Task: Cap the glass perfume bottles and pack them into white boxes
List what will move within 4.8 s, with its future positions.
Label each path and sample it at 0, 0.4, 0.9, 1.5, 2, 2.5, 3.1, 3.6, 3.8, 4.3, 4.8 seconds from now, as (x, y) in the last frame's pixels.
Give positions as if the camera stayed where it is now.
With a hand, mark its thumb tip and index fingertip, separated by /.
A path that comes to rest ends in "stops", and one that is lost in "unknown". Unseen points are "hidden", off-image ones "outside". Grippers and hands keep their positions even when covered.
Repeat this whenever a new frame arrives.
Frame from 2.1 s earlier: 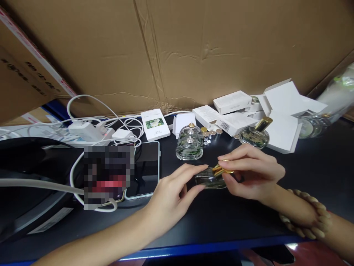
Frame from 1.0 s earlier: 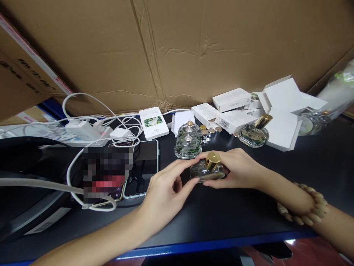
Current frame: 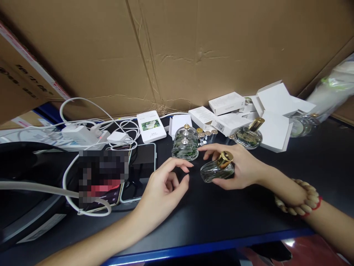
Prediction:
glass perfume bottle: (216, 171) (219, 167) (236, 159) (245, 146) (245, 143) (244, 145) (248, 145) stops
gold bottle cap: (225, 159) (231, 154) (246, 146) (255, 133) (256, 125) (256, 127) (256, 129) stops
glass perfume bottle: (185, 151) (185, 151) (185, 151) (185, 151) (185, 151) (185, 151) (185, 154) (185, 157) (187, 162) (188, 166) (189, 173)
small silver spray nozzle: (201, 143) (201, 143) (201, 143) (201, 143) (201, 143) (201, 143) (201, 143) hidden hidden hidden (205, 149)
left hand: (189, 176)/(191, 171) (189, 175)/(192, 173) (187, 172)/(191, 178) (186, 173)/(193, 183) (187, 175)/(193, 187) (171, 160)/(175, 151) (177, 166)/(180, 146) (179, 167)/(183, 150) (181, 170)/(186, 154) (183, 175)/(187, 158) (187, 178)/(191, 165)
right hand: (215, 177)/(202, 156) (219, 163)/(222, 161) (236, 146)/(244, 154) (247, 130)/(247, 140) (243, 126)/(242, 120) (244, 126)/(242, 124) (221, 140)/(218, 140) (209, 152)/(199, 147) (209, 153)/(199, 147) (208, 152)/(199, 147) (207, 152)/(203, 152)

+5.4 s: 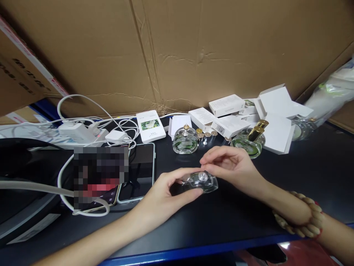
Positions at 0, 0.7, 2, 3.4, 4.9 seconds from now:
glass perfume bottle: (200, 183) (198, 172) (198, 172) (198, 176) (199, 175)
small silver spray nozzle: (204, 167) (154, 231) (197, 192) (202, 165) (202, 166)
left hand: (202, 192)/(205, 172) (190, 188)/(179, 175) (205, 200)/(205, 187) (192, 177)/(197, 167) (195, 184)/(197, 170)
right hand: (203, 170)/(204, 164) (214, 146)/(212, 144) (206, 190)/(198, 184) (203, 163)/(198, 164) (210, 149)/(205, 133)

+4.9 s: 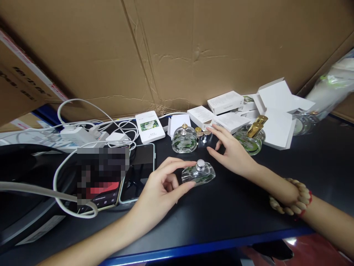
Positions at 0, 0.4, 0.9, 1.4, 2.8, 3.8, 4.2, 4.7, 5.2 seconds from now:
glass perfume bottle: (199, 174) (199, 175) (206, 177) (203, 179) (232, 149) (234, 144) (241, 147) stops
silver bottle cap: hidden (216, 136) (214, 152) (208, 171) hidden hidden (249, 133) stops
left hand: (194, 182)/(196, 168) (195, 183)/(194, 166) (202, 184)/(201, 165) (202, 185)/(201, 164) (191, 179)/(193, 172) (184, 172)/(184, 171) (187, 175)/(186, 176) (189, 181)/(188, 184) (188, 181)/(187, 184)
right hand: (209, 147)/(203, 131) (216, 142)/(208, 130) (219, 148)/(213, 145) (211, 166)/(203, 169) (226, 146)/(218, 147) (237, 146)/(226, 140) (214, 150)/(207, 152) (217, 140)/(213, 143) (225, 143)/(216, 142)

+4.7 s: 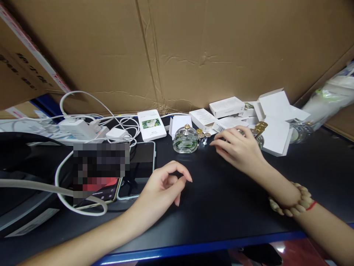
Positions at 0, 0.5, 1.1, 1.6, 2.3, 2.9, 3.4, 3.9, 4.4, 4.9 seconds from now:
glass perfume bottle: (185, 143) (185, 143) (185, 143) (187, 149) (199, 182) (197, 183) stops
small silver spray nozzle: (205, 142) (205, 142) (205, 142) (205, 142) (205, 142) (203, 144) (203, 146) (205, 167) (200, 177) (200, 178)
left hand: (190, 180)/(188, 183) (189, 180)/(188, 183) (186, 174)/(186, 172) (185, 175)/(186, 177) (198, 188)/(193, 168) (197, 192)/(188, 179) (197, 191)/(189, 178) (197, 193)/(190, 179) (199, 191)/(194, 176) (199, 191)/(195, 177)
right hand: (217, 142)/(214, 145) (225, 146)/(217, 144) (199, 162)/(192, 145) (196, 162)/(193, 162) (204, 162)/(199, 168) (201, 158)/(192, 149) (206, 150)/(199, 149) (206, 169)/(203, 166) (202, 179)/(197, 177) (202, 183)/(200, 183)

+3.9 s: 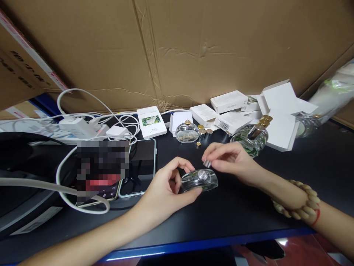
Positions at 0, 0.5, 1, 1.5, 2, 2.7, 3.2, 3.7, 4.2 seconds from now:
small silver spray nozzle: (207, 163) (201, 173) (202, 174) (205, 172) (204, 172) (205, 173) (205, 172) (208, 173) hidden
silver bottle cap: (209, 134) (209, 134) (209, 134) (209, 134) (209, 134) (209, 134) (209, 142) (214, 152) (203, 178)
left hand: (199, 190)/(192, 176) (201, 188)/(196, 173) (201, 188)/(196, 174) (201, 188)/(196, 174) (200, 189)/(196, 175) (199, 190)/(197, 176) (198, 188)/(197, 173) (197, 188)/(202, 175) (198, 188)/(203, 172)
right hand: (208, 166)/(205, 163) (204, 176)/(199, 174) (204, 180)/(202, 180) (203, 185)/(197, 173) (205, 179)/(203, 179) (208, 147)/(200, 132) (208, 142)/(205, 138) (213, 152)/(211, 139) (206, 181)/(199, 171)

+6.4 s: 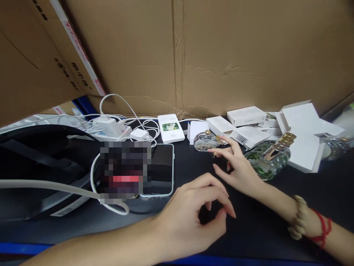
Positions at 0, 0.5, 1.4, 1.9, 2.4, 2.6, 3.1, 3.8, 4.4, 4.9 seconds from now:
glass perfume bottle with gold collar: (206, 142) (205, 145) (201, 155) (204, 166) (208, 173) (209, 174) (214, 186) stops
small gold spray nozzle: (215, 155) hidden hidden (216, 154) (214, 157) (214, 158) (221, 177) stops
left hand: (218, 213)/(233, 221) (210, 192)/(222, 200) (199, 176)/(206, 171) (199, 176)/(205, 155) (205, 180)/(212, 165) (207, 180)/(215, 168) (219, 192)/(223, 176) (220, 194)/(223, 178) stops
right hand: (216, 164)/(207, 153) (215, 158)/(208, 156) (216, 167)/(212, 170) (220, 159)/(213, 152) (218, 157)/(210, 155) (215, 158)/(209, 158) (225, 172)/(223, 174) (222, 178)/(223, 178) (219, 179)/(228, 180) (217, 184)/(221, 179)

